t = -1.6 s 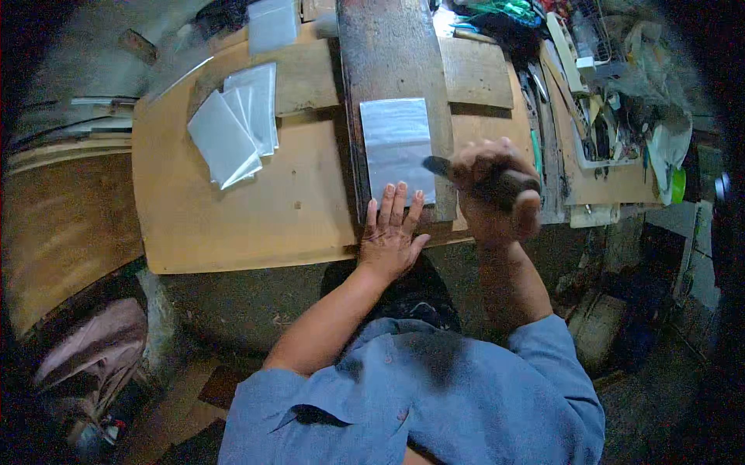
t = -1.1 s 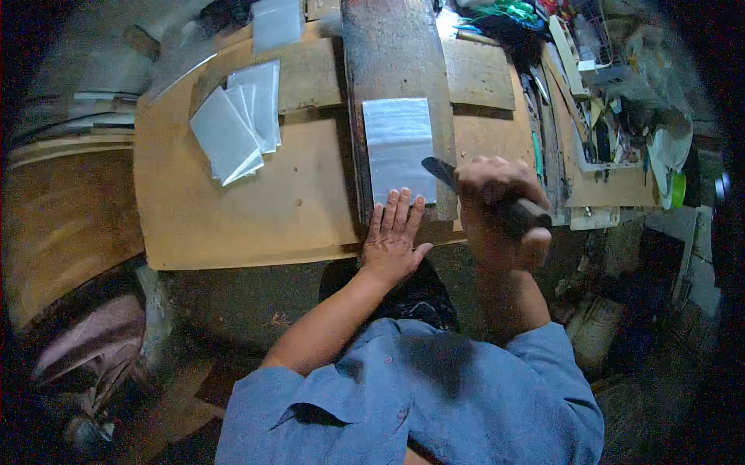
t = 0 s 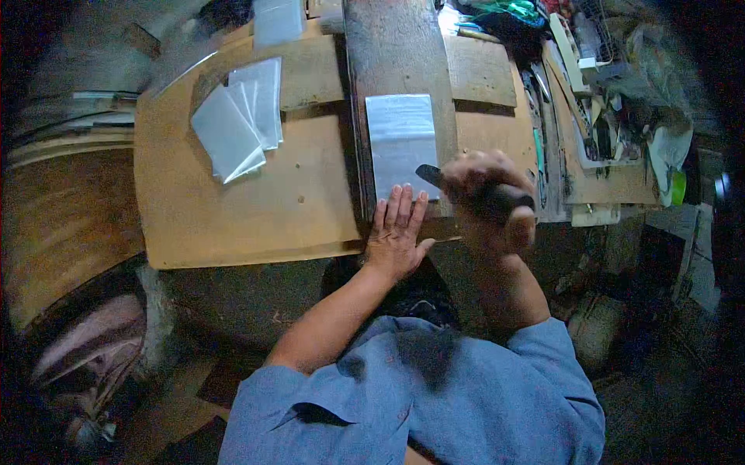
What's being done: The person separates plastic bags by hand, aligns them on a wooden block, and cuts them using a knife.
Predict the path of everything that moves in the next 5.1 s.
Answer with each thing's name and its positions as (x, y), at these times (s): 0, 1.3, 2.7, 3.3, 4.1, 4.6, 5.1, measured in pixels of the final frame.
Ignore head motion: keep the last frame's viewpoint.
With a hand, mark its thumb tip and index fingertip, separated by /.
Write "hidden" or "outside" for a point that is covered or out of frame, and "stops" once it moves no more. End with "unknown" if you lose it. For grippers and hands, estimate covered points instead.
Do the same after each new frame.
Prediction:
wooden-handled knife: (463, 188) (421, 208) (483, 208) (418, 232) (446, 221) (489, 220) (430, 227)
left hand: (432, 245)/(423, 197) (429, 245)/(416, 211) (398, 188)/(406, 154) (384, 183)/(395, 137) unknown
right hand: (527, 215)/(476, 187) (496, 259)/(434, 210) (531, 250)/(481, 198) (505, 301)/(444, 238) (522, 268)/(473, 225) (559, 276)/(509, 221) (499, 284)/(453, 236)

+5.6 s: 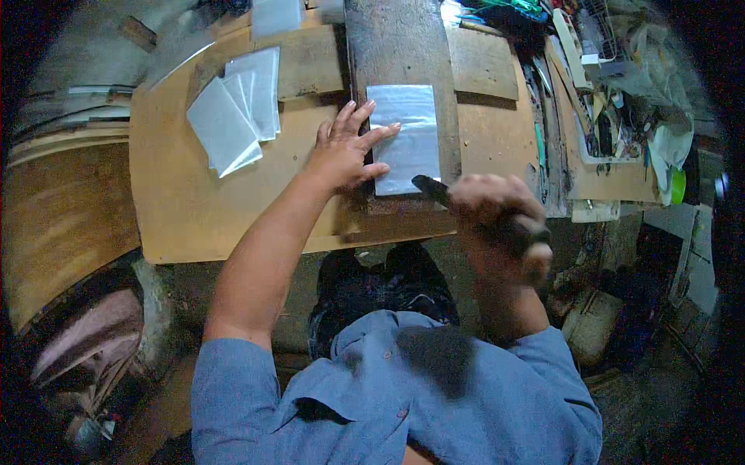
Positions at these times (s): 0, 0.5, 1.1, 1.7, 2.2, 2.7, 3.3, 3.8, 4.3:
wooden-handled knife: (466, 207) (495, 202) (505, 215) (451, 220) (437, 168) (429, 97) (405, 140) (416, 183) (504, 226)
left hand: (383, 171)/(396, 128) (383, 171)/(396, 128) (388, 167)/(394, 130) (431, 243)/(414, 203) (433, 243)/(416, 195) (432, 244)/(416, 194) unknown
right hand: (551, 260)/(491, 208) (571, 254)/(517, 209) (594, 280)/(542, 229) (538, 304)/(482, 238) (512, 214)/(443, 143) (517, 99)/(432, 70) (468, 175)/(403, 139) (469, 233)/(413, 187) (586, 288)/(541, 243)

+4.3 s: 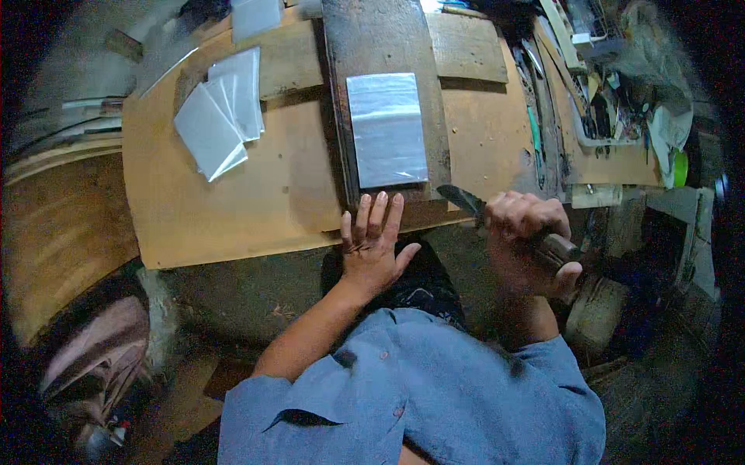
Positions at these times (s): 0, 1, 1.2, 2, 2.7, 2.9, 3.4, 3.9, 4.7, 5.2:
wooden-handled knife: (495, 214) (481, 113) (471, 102) (477, 119) (477, 119) (477, 119) (477, 119) (477, 119) (497, 113) (470, 73)
squared stack of clear plastic bags: (388, 129) (388, 129) (388, 129) (407, 136) (411, 204) (413, 212) (401, 177) (395, 141) (392, 134) (392, 134)
left hand: (414, 249)/(400, 202) (410, 227)/(389, 181) (409, 228)/(388, 183) (431, 223)/(411, 181) (407, 223)/(409, 203) (413, 221)/(421, 212) (391, 180)/(391, 180) (407, 162)/(404, 128) (425, 156)/(410, 114) (424, 153)/(409, 115)
right hand: (584, 280)/(532, 230) (459, 77)/(483, 74) (456, 67)/(476, 63) (446, 177)/(452, 160) (454, 192)/(443, 173) (443, 196)/(432, 186) (429, 130)/(426, 132) (410, 94)/(415, 92) (484, 96)/(489, 81) (550, 71)/(514, 40)

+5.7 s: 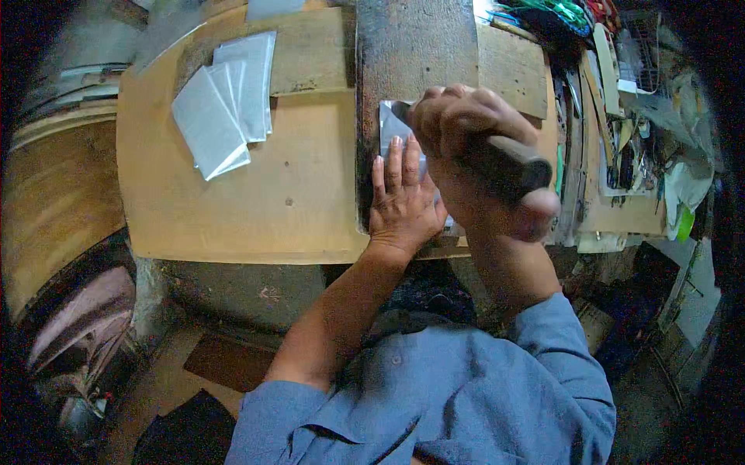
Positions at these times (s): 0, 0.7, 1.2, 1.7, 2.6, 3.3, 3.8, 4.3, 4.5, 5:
wooden-handled knife: (448, 136) (517, 142) (465, 159) (474, 145) (530, 162) (477, 173) (528, 174) (476, 193) (450, 180) (498, 182)
left hand: (436, 194)/(428, 154) (448, 191)/(442, 145) (440, 192)/(430, 156) (445, 192)/(437, 148) (447, 193)/(446, 156) (444, 195)/(441, 161) (447, 190)/(448, 156) (441, 198)/(435, 178) (437, 200)/(429, 180) (443, 195)/(446, 167)
right hand: (589, 195)/(456, 95) (624, 254)/(557, 132) (605, 255)/(516, 154) (591, 267)/(509, 142) (637, 253)/(582, 166) (589, 272)/(508, 174) (629, 271)/(581, 178) (607, 314)/(528, 214) (563, 265)/(464, 160) (599, 264)/(534, 186)

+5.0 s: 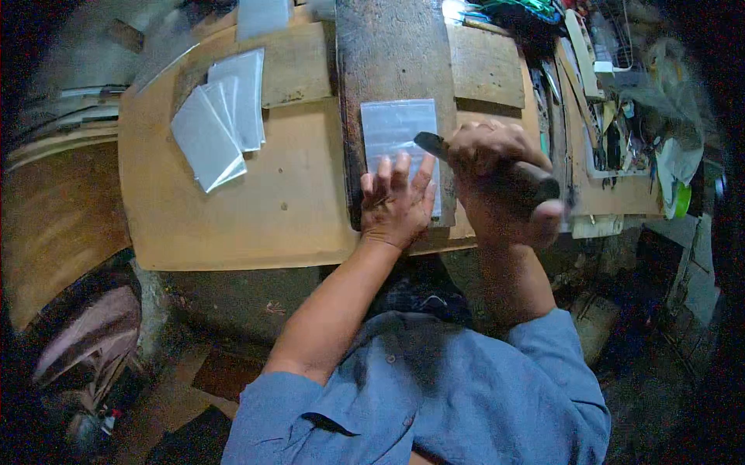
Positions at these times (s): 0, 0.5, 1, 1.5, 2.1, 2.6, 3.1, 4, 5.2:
wooden-handled knife: (466, 158) (495, 162) (427, 200) (448, 181) (494, 192) (422, 202) (473, 199) (441, 230) (458, 240)
left hand: (428, 188)/(427, 160) (427, 200)/(433, 174) (425, 206)/(419, 191) (424, 209)/(428, 182) (426, 207)/(432, 180) (423, 207)/(419, 190) (424, 207)/(434, 182) (429, 250)/(423, 209) (428, 249)/(423, 209)
right hand: (571, 215)/(497, 154) (589, 218)/(512, 151) (549, 307)/(460, 219) (562, 256)/(465, 174) (600, 268)/(530, 191) (527, 262)/(431, 185) (554, 273)/(487, 197) (550, 328)/(477, 241) (560, 305)/(489, 228)

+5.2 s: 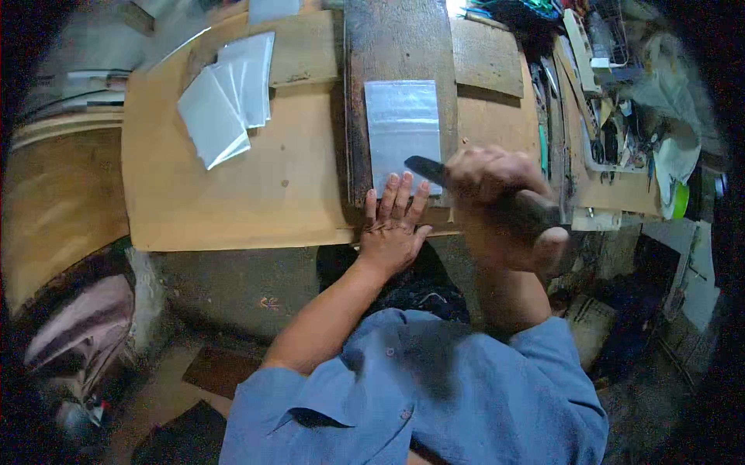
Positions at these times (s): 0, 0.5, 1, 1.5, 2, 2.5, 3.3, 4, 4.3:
wooden-handled knife: (463, 184) (443, 181) (485, 181) (494, 187) (423, 204) (463, 209) (499, 206) (446, 223) (466, 219)
left hand: (428, 230)/(424, 188) (427, 230)/(424, 189) (427, 230)/(424, 186) (427, 237)/(423, 194) (424, 241)/(414, 205) (425, 238)/(419, 196) (430, 237)/(420, 198) (426, 237)/(413, 201) (427, 238)/(419, 199)
right hand: (572, 244)/(492, 177) (556, 239)/(466, 172) (586, 257)/(512, 181) (560, 248)/(496, 184) (512, 252)/(450, 191) (555, 284)/(477, 209) (567, 258)/(502, 198) (520, 289)/(454, 211) (549, 266)/(486, 201)

